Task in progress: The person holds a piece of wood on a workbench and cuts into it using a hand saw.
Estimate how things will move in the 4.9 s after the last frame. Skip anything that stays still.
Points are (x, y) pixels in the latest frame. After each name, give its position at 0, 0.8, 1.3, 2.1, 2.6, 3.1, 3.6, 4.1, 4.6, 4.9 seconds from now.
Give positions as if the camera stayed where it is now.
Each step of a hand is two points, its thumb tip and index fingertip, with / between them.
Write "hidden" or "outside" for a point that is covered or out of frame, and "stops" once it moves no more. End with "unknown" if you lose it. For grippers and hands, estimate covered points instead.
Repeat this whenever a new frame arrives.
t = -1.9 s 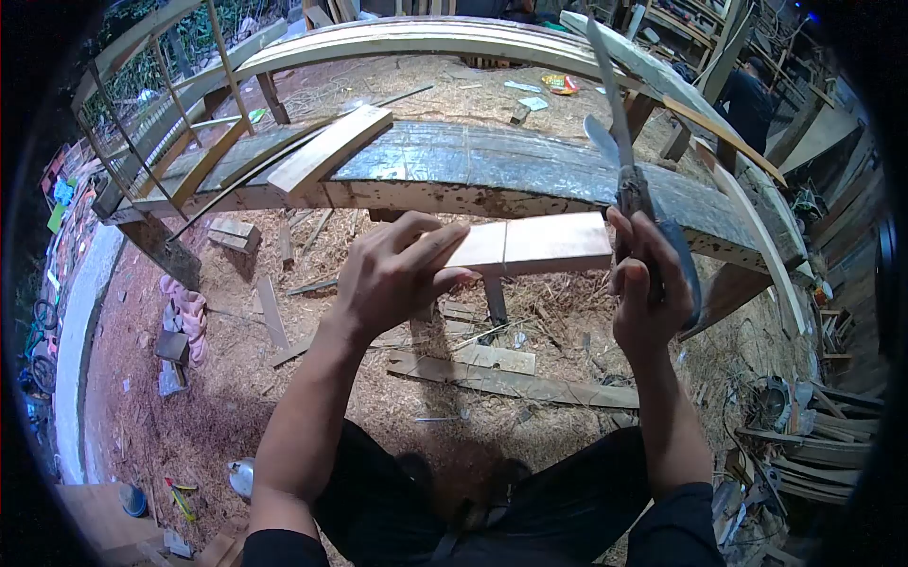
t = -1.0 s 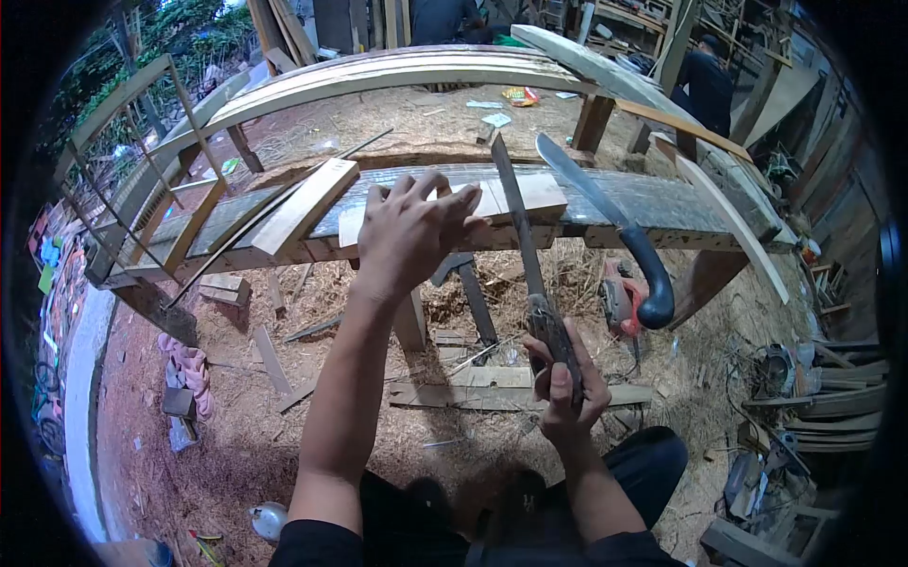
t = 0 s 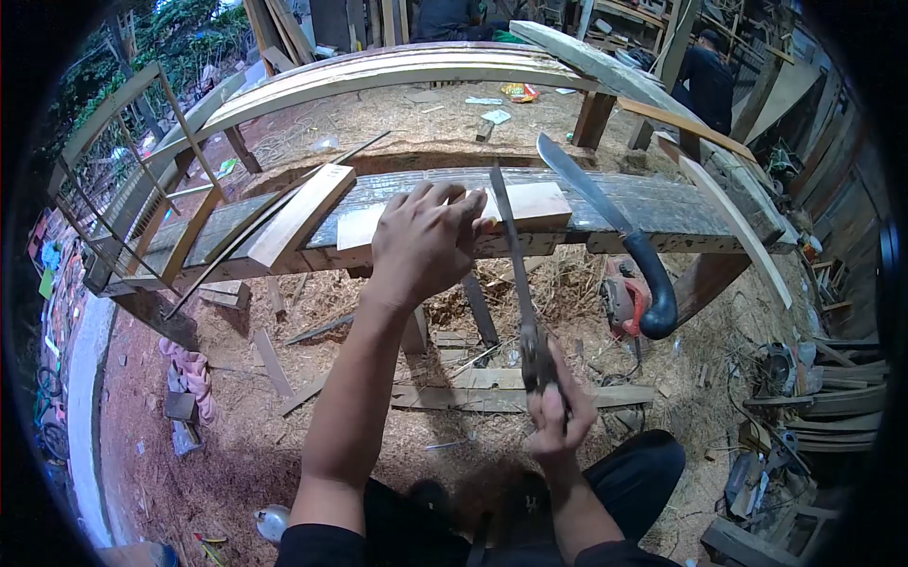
hand saw: (526, 309) (523, 295) (540, 342) (527, 320) (529, 319) (516, 270) (520, 263) (520, 263) (525, 261) (525, 269)
right hand: (549, 398)/(548, 353) (546, 376)/(543, 331) (566, 422)/(560, 383) (556, 406)/(552, 362) (558, 405)/(557, 361) (542, 353)/(540, 310) (545, 348)/(543, 302) (543, 350)/(543, 303) (550, 351)/(545, 309) (555, 353)/(551, 310)

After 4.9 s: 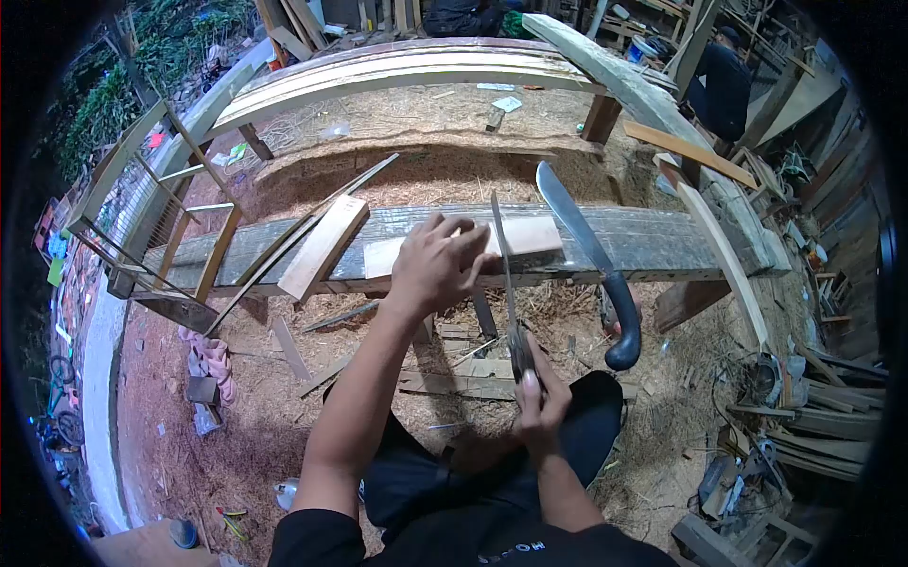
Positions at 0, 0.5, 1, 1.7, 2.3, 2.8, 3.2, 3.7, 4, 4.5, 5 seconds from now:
pale wood block with a saw cut: (468, 245) (467, 240) (469, 246) (455, 249) (448, 244) (447, 244) (448, 248) (448, 247) (445, 249) (449, 244) (455, 238)
hand saw: (512, 305) (513, 298) (514, 306) (515, 302) (536, 308) (569, 310) (570, 309) (561, 312) (552, 314) (556, 318) (521, 310)
left hand: (482, 260)/(482, 228) (481, 252)/(470, 221) (482, 260)/(470, 226) (396, 261)/(382, 231) (393, 273)/(382, 238) (389, 272)/(386, 248) (406, 277)/(394, 253) (432, 291)/(427, 237) (420, 280)/(427, 237) (431, 244)/(426, 222) (462, 251)/(453, 212)
right hand: (530, 377)/(531, 340) (530, 362)/(531, 325) (531, 375)/(530, 337) (538, 372)/(535, 336) (563, 393)/(549, 371) (594, 397)/(579, 376) (594, 398)/(578, 379) (585, 396)/(571, 379) (580, 400)/(564, 381) (582, 401)/(565, 382) (551, 381)/(550, 342)

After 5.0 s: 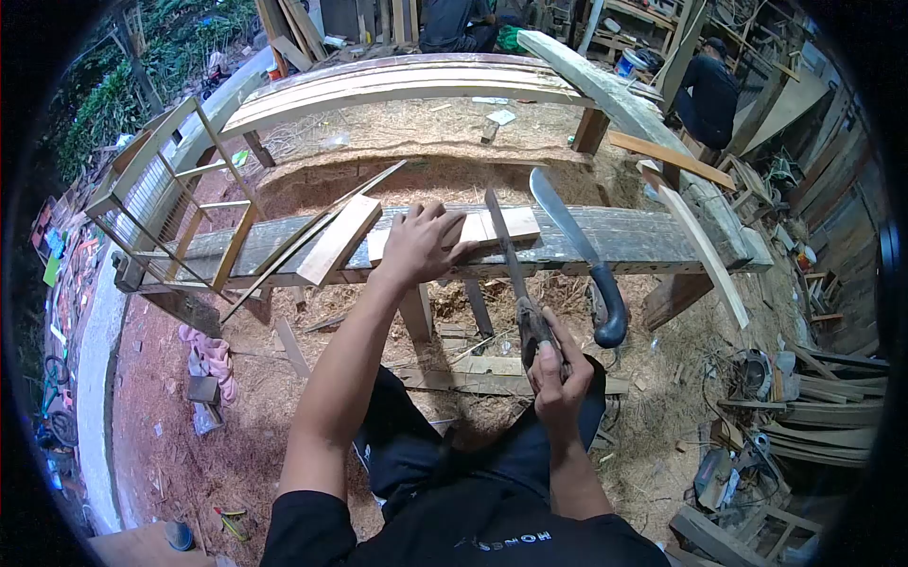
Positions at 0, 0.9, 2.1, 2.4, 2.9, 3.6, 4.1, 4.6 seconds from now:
hand saw: (519, 288) (503, 282) (512, 329) (508, 303) (509, 332) (506, 301) (511, 328) (512, 337)
left hand: (466, 243)/(458, 210) (473, 245)/(460, 214) (476, 254)/(468, 224) (477, 253)/(467, 225) (475, 251)/(469, 223) (482, 252)/(465, 224) stops
right hand: (547, 348)/(545, 316) (529, 338)/(524, 304) (528, 390)/(529, 354) (525, 365)/(523, 331) (522, 391)/(522, 359) (520, 360)/(522, 325) (529, 385)/(517, 398) (531, 393)/(519, 405)

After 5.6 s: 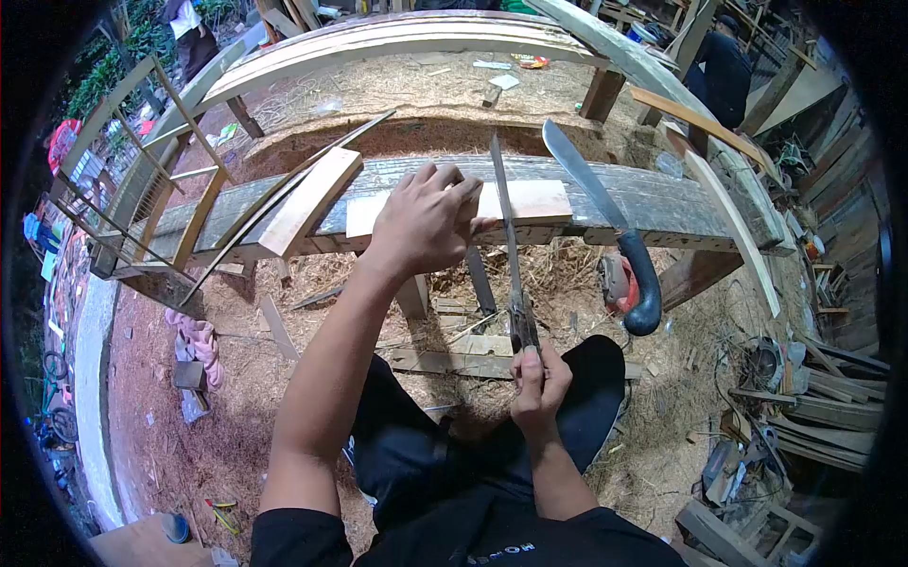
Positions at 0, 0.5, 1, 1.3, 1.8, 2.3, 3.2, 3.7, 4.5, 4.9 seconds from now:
hand saw: (515, 276) (513, 276) (516, 287) (521, 309) (515, 263) (519, 263) (532, 313) (521, 256) (517, 265) (516, 268)
left hand: (475, 221)/(473, 182) (472, 224)/(472, 184) (472, 217)/(473, 181) (475, 217)/(473, 180) (473, 210)/(469, 176) (468, 207)/(466, 174) (471, 204)/(464, 171) (482, 206)/(463, 171) (478, 163)/(460, 174) (473, 164)/(462, 176)
right hand: (528, 351)/(518, 367) (524, 348)/(517, 365) (528, 357)/(524, 377) (539, 381)/(531, 402) (536, 334)/(523, 354) (538, 335)/(529, 360) (553, 379)/(537, 406) (553, 318)/(542, 347) (532, 342)/(524, 364) (542, 343)/(529, 372)

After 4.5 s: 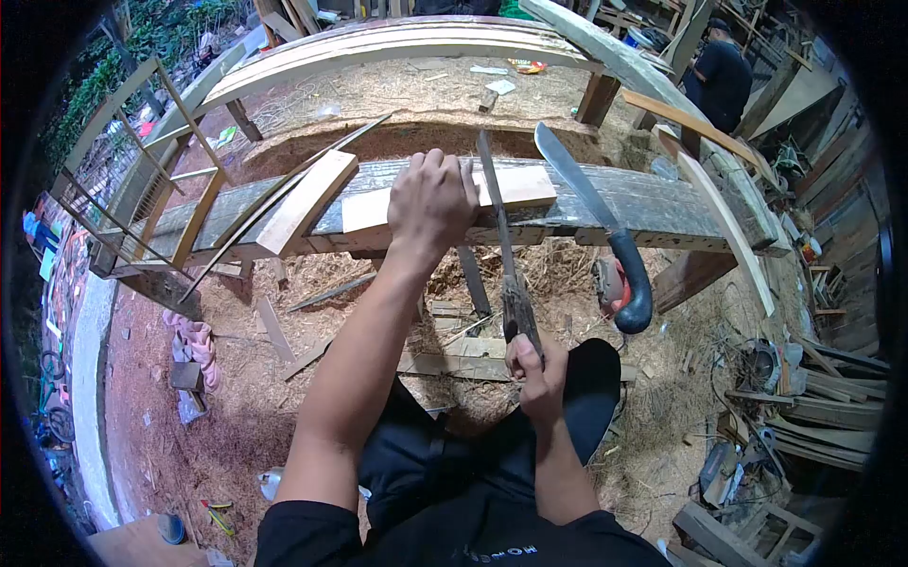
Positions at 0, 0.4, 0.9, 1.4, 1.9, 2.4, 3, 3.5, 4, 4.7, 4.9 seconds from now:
hand saw: (508, 264) (507, 267) (507, 274) (512, 304) (511, 272) (505, 244) (523, 317) (514, 271) (506, 258) (519, 300) (518, 308)
right hand: (522, 340)/(516, 362) (532, 341)/(520, 370) (533, 350)/(517, 378) (535, 382)/(519, 408) (540, 336)/(525, 362) (536, 321)/(521, 347) (544, 391)/(525, 415) (541, 339)/(528, 370) (524, 327)/(512, 354) (546, 376)/(530, 401) (544, 382)/(527, 408)

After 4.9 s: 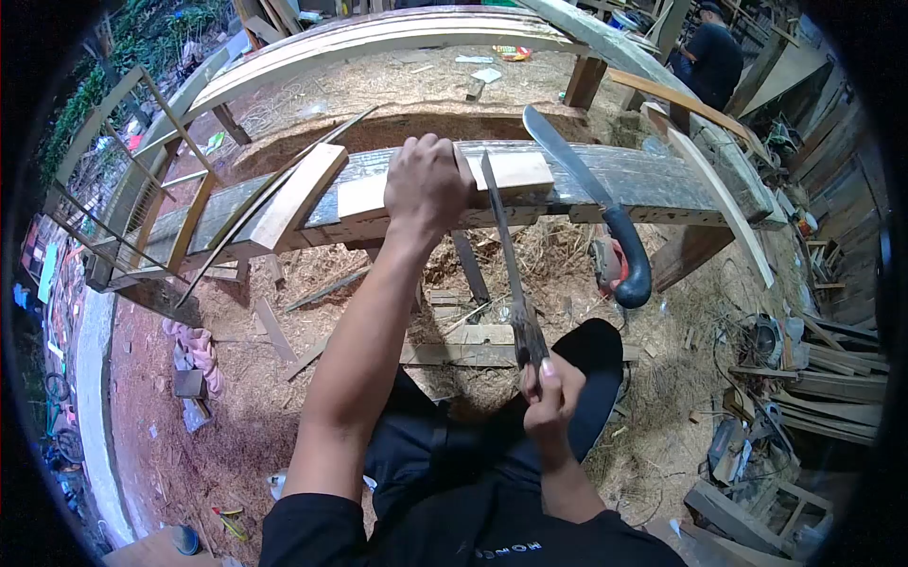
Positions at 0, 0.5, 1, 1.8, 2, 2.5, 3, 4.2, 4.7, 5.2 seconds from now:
hand saw: (516, 288) (512, 301) (510, 276) (509, 283) (505, 242) (503, 231) (509, 284) (519, 291) (513, 271) (500, 238)
left hand: (456, 149)/(445, 160) (471, 161)/(458, 170) (476, 165)/(463, 171) (471, 156)/(458, 167) (473, 155)/(460, 166) (468, 150)/(457, 160) (463, 153)/(456, 162) (469, 143)/(455, 159) (465, 153)/(456, 160) (463, 152)/(456, 160)
right hand: (547, 361)/(531, 389) (532, 377)/(522, 402) (528, 352)/(518, 377) (529, 365)/(518, 386) (528, 313)/(517, 345) (520, 306)/(511, 336) (526, 361)/(515, 385) (547, 364)/(533, 392) (540, 347)/(529, 375) (522, 315)/(512, 345)

